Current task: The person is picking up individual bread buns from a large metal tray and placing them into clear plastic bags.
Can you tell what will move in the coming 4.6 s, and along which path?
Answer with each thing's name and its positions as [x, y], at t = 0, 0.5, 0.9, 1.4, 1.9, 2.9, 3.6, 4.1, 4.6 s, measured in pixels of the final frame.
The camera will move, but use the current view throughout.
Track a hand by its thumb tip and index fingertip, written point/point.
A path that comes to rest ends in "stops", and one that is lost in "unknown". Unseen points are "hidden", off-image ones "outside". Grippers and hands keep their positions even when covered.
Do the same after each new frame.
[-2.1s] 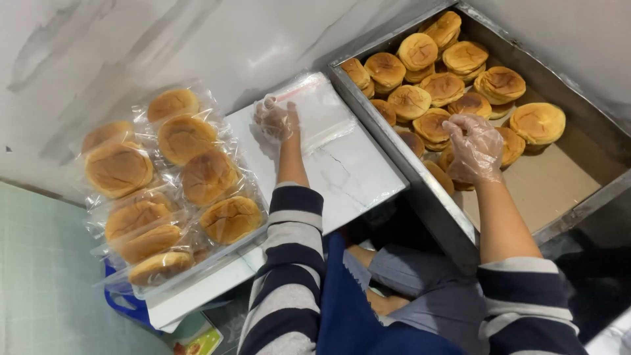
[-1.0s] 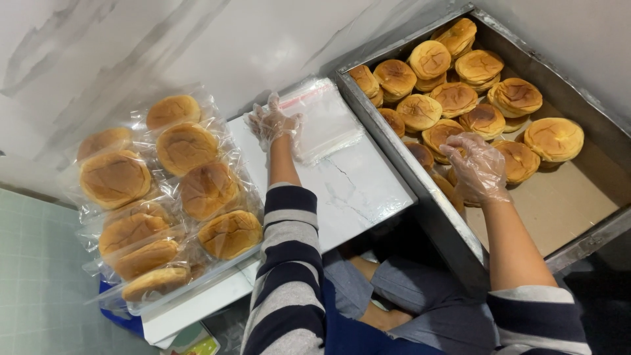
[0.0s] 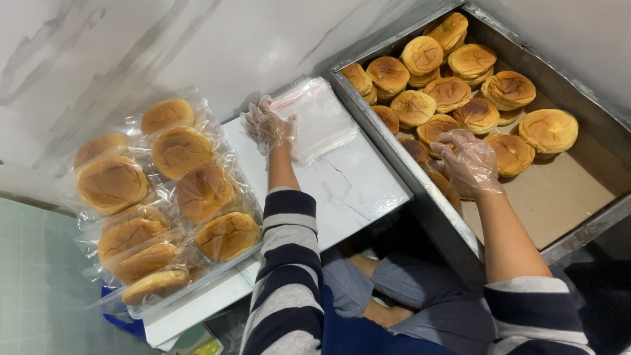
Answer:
clear plastic bag: [313, 121] [313, 121] [312, 120] [312, 120] [398, 101] [420, 152] [428, 148] [452, 139] [457, 149]
left hand: [294, 116]/[267, 104] [293, 118]/[266, 109] [289, 117]/[272, 113] [283, 97]/[282, 96] [361, 83]/[363, 82] [380, 126]/[395, 104] [385, 130]/[397, 108] [381, 3]/outside [347, 83]/[343, 61]
right hand: [441, 165]/[437, 149] [427, 150]/[431, 148] [426, 150]/[431, 147] [432, 153]/[435, 147] [443, 126]/[448, 113] [457, 119]/[465, 119] [456, 129]/[465, 127] [494, 126]/[494, 125] [460, 140]/[458, 133]

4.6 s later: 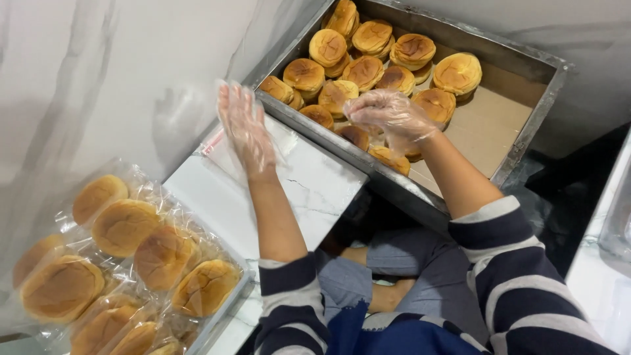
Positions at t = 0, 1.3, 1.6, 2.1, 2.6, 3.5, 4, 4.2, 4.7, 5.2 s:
clear plastic bag: [340, 128] [334, 138] [332, 138] [328, 139] [327, 147] [328, 147] [331, 148] [330, 153] [327, 159] [327, 159]
left hand: [230, 105]/[222, 86] [294, 134]/[297, 112] [294, 136]/[300, 114] [287, 134]/[295, 113] [278, 134]/[284, 113] [276, 131]/[301, 115] [285, 133]/[307, 117] [284, 131]/[309, 117] [285, 133]/[297, 118] [282, 137]/[296, 128]
right hand: [350, 117]/[347, 111] [355, 116]/[363, 110] [352, 118]/[359, 113] [363, 122]/[346, 114] [360, 101]/[335, 108] [348, 115]/[330, 108] [345, 117]/[323, 122] [341, 103]/[321, 121] [344, 114]/[316, 135] [349, 108]/[316, 136]

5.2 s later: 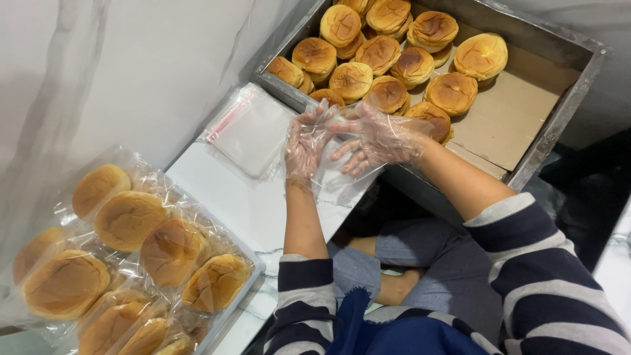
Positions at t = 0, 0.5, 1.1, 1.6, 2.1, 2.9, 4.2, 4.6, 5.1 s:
clear plastic bag: [340, 151] [330, 145] [321, 142] [318, 144] [319, 144] [320, 142] [316, 147] stops
golden bread bun: hidden hidden hidden hidden hidden [369, 122] [362, 114] [397, 95] [416, 91]
dark-topped bread bun: hidden hidden [367, 124] [367, 124] [367, 119] [411, 105] hidden [400, 142] [402, 141]
left hand: [292, 126]/[307, 117] [278, 125]/[291, 120] [269, 129]/[278, 126] stops
right hand: [367, 97]/[329, 126] [373, 93]/[338, 119] [447, 46]/[416, 59] [388, 146]/[383, 118] [353, 124]/[361, 113] [426, 87]/[418, 84] [352, 119]/[365, 120] [398, 91]/[409, 86] [400, 131]/[408, 122]

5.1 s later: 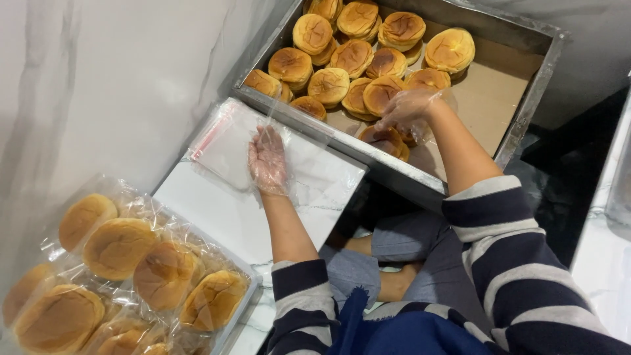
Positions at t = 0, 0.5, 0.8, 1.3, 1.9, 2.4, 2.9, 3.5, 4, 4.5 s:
golden bread bun: [383, 95] [383, 95] [383, 95] [383, 95] [383, 95] [386, 95] [387, 82] [386, 79] [394, 83] [359, 96]
dark-topped bread bun: [381, 140] [376, 127] [351, 115] [350, 129] stops
left hand: [249, 144]/[254, 139] [248, 145]/[252, 141] [248, 144]/[253, 140] [250, 144]/[254, 139] [253, 146]/[257, 142] [255, 145]/[259, 142] [255, 146]/[261, 143] [257, 146]/[263, 142] [257, 147]/[263, 142] [262, 143]/[270, 139]
right hand: [377, 131]/[385, 121] [372, 120]/[374, 110] [344, 106]/[353, 97] [353, 90]/[355, 90] [407, 84]/[401, 89] [383, 94]/[402, 89] [387, 84]/[389, 69] [392, 70]/[386, 66] [405, 68]/[404, 66] [375, 86]/[374, 76]

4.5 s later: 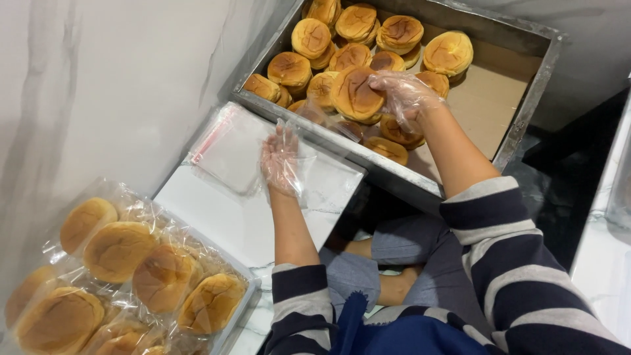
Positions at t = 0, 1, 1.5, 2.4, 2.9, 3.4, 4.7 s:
clear plastic bag: [310, 148] [316, 136] [318, 142] [316, 136] [315, 136] [315, 140] [306, 173]
golden bread bun: [358, 95] [327, 124] [322, 135] [317, 128] [315, 130] [311, 135] [303, 183]
left hand: [263, 143]/[271, 139] [280, 139]/[288, 127] [284, 128]/[296, 115] [277, 133]/[284, 116] [278, 131]/[285, 116] [291, 130]/[299, 119] [275, 184]/[275, 174]
right hand: [374, 85]/[374, 75] [351, 108]/[342, 105] [335, 115]/[332, 111] [336, 123]/[334, 104] [336, 123]/[332, 104] [332, 117]/[327, 106] [329, 135]/[332, 131]

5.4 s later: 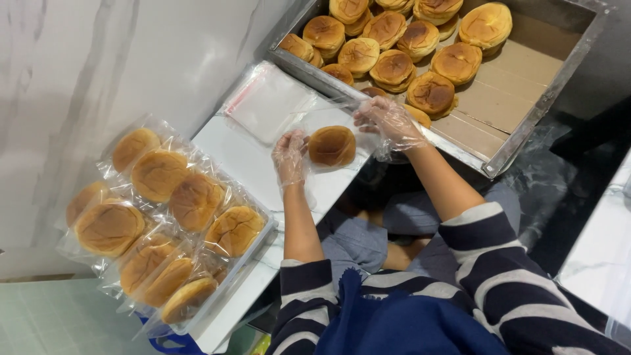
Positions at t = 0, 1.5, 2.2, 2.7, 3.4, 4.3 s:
clear plastic bag: [333, 138] [331, 139] [331, 149] [330, 153] [333, 168] [316, 153]
golden bread bun: [332, 146] [332, 147] [333, 149] [332, 149] [336, 167] [319, 151]
left hand: [300, 134]/[300, 134] [286, 137]/[290, 140] [290, 141]/[290, 129] [297, 150]/[297, 155] [289, 163]/[293, 166] [139, 231]/[140, 222]
right hand: [361, 109]/[365, 110] [353, 115]/[363, 111] [352, 135]/[351, 133] [350, 134]/[356, 133] [348, 126]/[352, 132] [329, 120]/[331, 127]

